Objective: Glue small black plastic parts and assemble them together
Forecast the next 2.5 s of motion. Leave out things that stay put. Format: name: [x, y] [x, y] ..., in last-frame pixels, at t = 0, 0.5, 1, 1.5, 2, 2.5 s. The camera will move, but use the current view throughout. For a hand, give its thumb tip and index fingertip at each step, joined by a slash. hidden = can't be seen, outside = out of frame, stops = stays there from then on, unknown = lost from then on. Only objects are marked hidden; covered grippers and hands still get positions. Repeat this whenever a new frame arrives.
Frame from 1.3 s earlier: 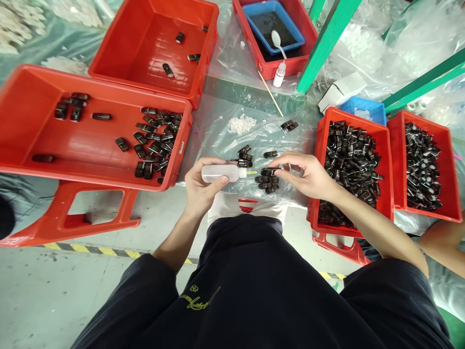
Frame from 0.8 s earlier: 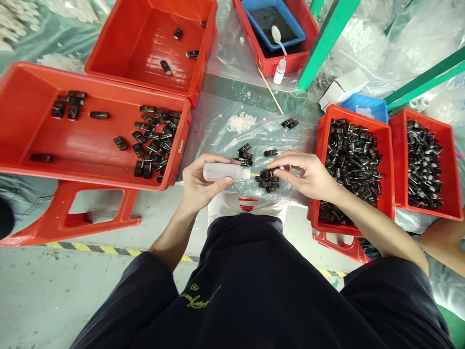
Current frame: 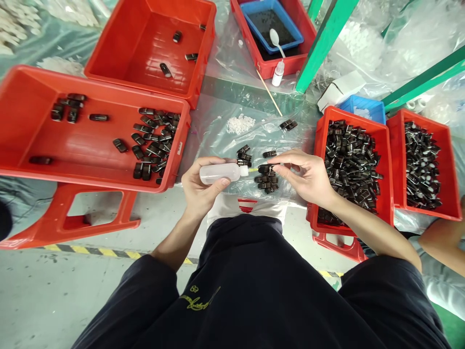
translucent glue bottle with yellow nozzle: [222, 173] [224, 172] [225, 171] [225, 170] [222, 164] [231, 166]
small black plastic part: [265, 169] [267, 170] [267, 171] [266, 168] [272, 159] [284, 163]
left hand: [230, 179]/[222, 162] [230, 177]/[226, 163] [237, 179]/[227, 162] [232, 178]/[224, 161] [218, 159]/[223, 154] [221, 158]/[236, 165]
right hand: [271, 167]/[265, 164] [273, 169]/[265, 165] [273, 169]/[265, 167] [272, 165]/[265, 164] [279, 158]/[272, 155] [284, 154]/[280, 161]

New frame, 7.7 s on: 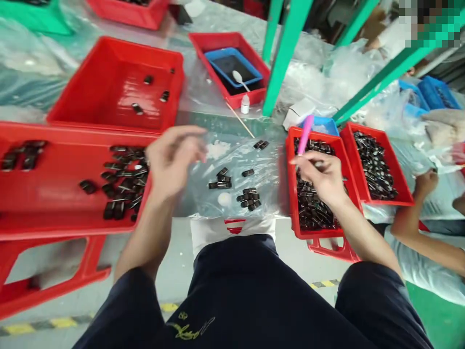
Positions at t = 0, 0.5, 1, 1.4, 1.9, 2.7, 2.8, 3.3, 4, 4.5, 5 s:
small black plastic part: hidden [265, 154] [265, 161] [264, 165] [263, 168] [262, 167] [261, 167] [261, 170] [258, 175] [260, 173] [263, 162]
pink pick tool with metal tip: [305, 136] [233, 139] [234, 155] [239, 159] [240, 163] [232, 162] [230, 161] [235, 166] [238, 168] [233, 167] [224, 158]
tiny white plastic insert: hidden hidden hidden hidden hidden hidden hidden hidden hidden [257, 174] [258, 162]
left hand: [198, 145]/[204, 135] [241, 141]/[237, 145] [241, 157]/[244, 155] [244, 162]/[248, 160] [245, 164]/[249, 165] [239, 162]/[242, 164] [239, 161]/[242, 163] [241, 166]/[245, 168] [242, 168]/[244, 174] [239, 167]/[242, 171] [234, 158]/[236, 158]
right hand: [298, 160]/[297, 168] [249, 157]/[251, 153] [253, 168]/[263, 166] [253, 171]/[262, 170] [255, 173]/[259, 172] [253, 172]/[260, 171] [252, 172]/[259, 172] [250, 176]/[257, 176] [252, 180]/[258, 177] [250, 178]/[256, 178] [258, 170]/[259, 163]

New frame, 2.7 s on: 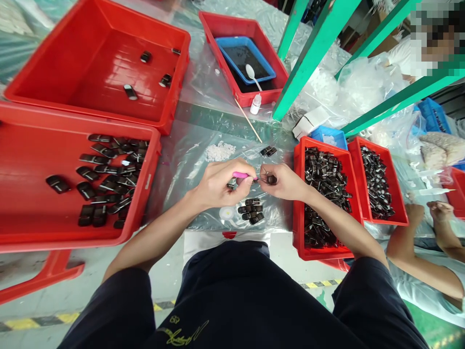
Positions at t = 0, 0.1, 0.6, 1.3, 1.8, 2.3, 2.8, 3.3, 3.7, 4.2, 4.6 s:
small black plastic part: [270, 179] [270, 179] [269, 183] [265, 186] [267, 185] [273, 175] [273, 171] [273, 175] [281, 166] [293, 161] [300, 150]
pink pick tool with metal tip: [243, 176] [242, 176] [246, 181] [249, 184] [244, 182] [235, 173] [247, 164] [247, 168] [243, 169] [241, 163] [263, 116]
tiny white plastic insert: hidden hidden hidden hidden [264, 186] [268, 174] [266, 169] [265, 172] [260, 176] [253, 181] [253, 181]
left hand: [252, 177]/[255, 181] [252, 177]/[255, 180] [253, 181]/[257, 186] [254, 184]/[256, 192] [251, 183]/[255, 189] [247, 175]/[249, 173] [258, 166]/[261, 162] [264, 175]/[260, 173] [246, 173]/[243, 175] [249, 170]/[246, 164] [273, 107]/[293, 104]
right hand: [260, 184]/[267, 184] [259, 184]/[268, 184] [257, 187]/[264, 189] [257, 191]/[265, 190] [256, 189]/[262, 190] [266, 182]/[269, 176] [264, 175]/[268, 170] [263, 181]/[269, 175] [275, 174]/[279, 167] [292, 161]/[287, 161] [296, 161]/[296, 151]

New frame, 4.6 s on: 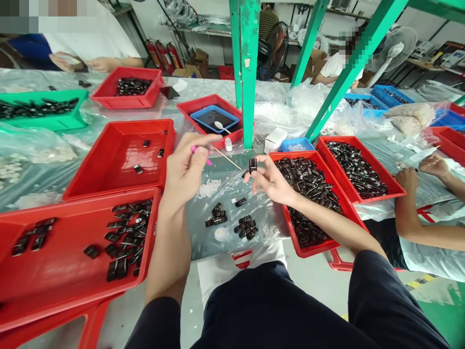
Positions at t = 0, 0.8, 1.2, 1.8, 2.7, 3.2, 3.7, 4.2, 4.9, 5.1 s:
small black plastic part: [253, 165] [259, 191] [262, 191] [259, 187] [259, 184] [260, 187] [262, 193] [260, 186] [266, 186] [263, 188]
pink pick tool with metal tip: [202, 156] [225, 179] [241, 185] [245, 168] [244, 163] [237, 162] [222, 161] [220, 187] [226, 198] [226, 198]
left hand: [203, 150]/[222, 143] [230, 180]/[257, 172] [256, 189]/[275, 186] [255, 160]/[264, 164] [249, 150]/[257, 159] [237, 148]/[255, 156] [210, 145]/[238, 148] [223, 185]/[225, 184] [214, 208]/[218, 204] [206, 218]/[209, 213]
right hand: [250, 173]/[253, 166] [262, 193]/[254, 190] [262, 195]/[255, 190] [260, 194]/[258, 187] [260, 191]/[258, 184] [259, 193]/[261, 187] [261, 196]/[262, 192] [260, 192]/[262, 187] [265, 193]/[266, 189] [262, 195]/[263, 192]

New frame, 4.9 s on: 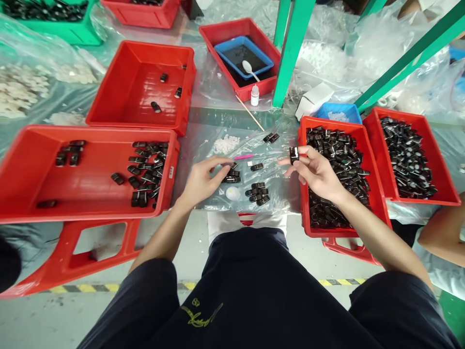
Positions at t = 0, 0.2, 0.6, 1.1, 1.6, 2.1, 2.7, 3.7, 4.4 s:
small black plastic part: [294, 154] [289, 156] [283, 160] [283, 162] [274, 167] [275, 166] [277, 166] [281, 162] [278, 168]
pink pick tool with metal tip: [243, 157] [243, 157] [243, 157] [243, 157] [243, 157] [243, 157] hidden [227, 134] [250, 151]
tiny white plastic insert: [250, 164] [250, 164] [250, 164] [257, 162] [269, 160] [271, 160] hidden hidden hidden
left hand: [229, 167]/[234, 163] [219, 174]/[223, 170] [248, 163]/[251, 159] [251, 163]/[252, 163] [270, 161]/[271, 161] [267, 164]/[271, 155] [264, 169]/[272, 155] [227, 134]/[226, 130] [248, 148]/[253, 145]
right hand: [292, 162]/[291, 159] [287, 165]/[287, 161] [282, 167]/[282, 163] [281, 170]/[281, 166] [274, 175]/[271, 171] [274, 174]/[271, 167] [276, 173]/[272, 167] [281, 169]/[279, 165] [278, 175]/[275, 171]

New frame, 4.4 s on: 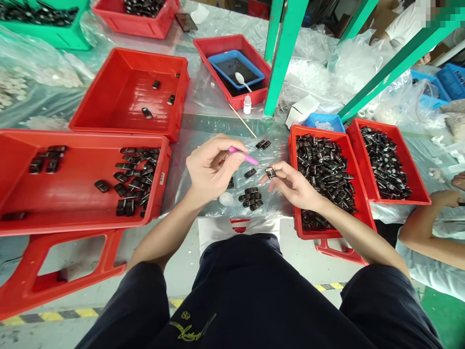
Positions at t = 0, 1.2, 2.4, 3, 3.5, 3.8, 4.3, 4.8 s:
small black plastic part: [270, 173] [269, 174] [280, 153] [289, 158] [296, 162] [283, 168] [276, 173] [264, 181]
pink pick tool with metal tip: [244, 156] [244, 154] [238, 159] [265, 163] [237, 149] [239, 163] stops
left hand: [243, 153]/[247, 151] [246, 151]/[249, 152] [241, 157]/[245, 156] [272, 166]/[276, 166] [237, 149]/[238, 147] [237, 161]/[239, 159] [254, 179]/[253, 182] [257, 176]/[257, 172]
right hand: [271, 180]/[268, 175] [269, 181]/[266, 177] [282, 158]/[284, 156] [282, 170]/[290, 172] [287, 170]/[291, 166] [278, 175]/[283, 172] [273, 180]/[276, 177] [262, 187]/[262, 182]

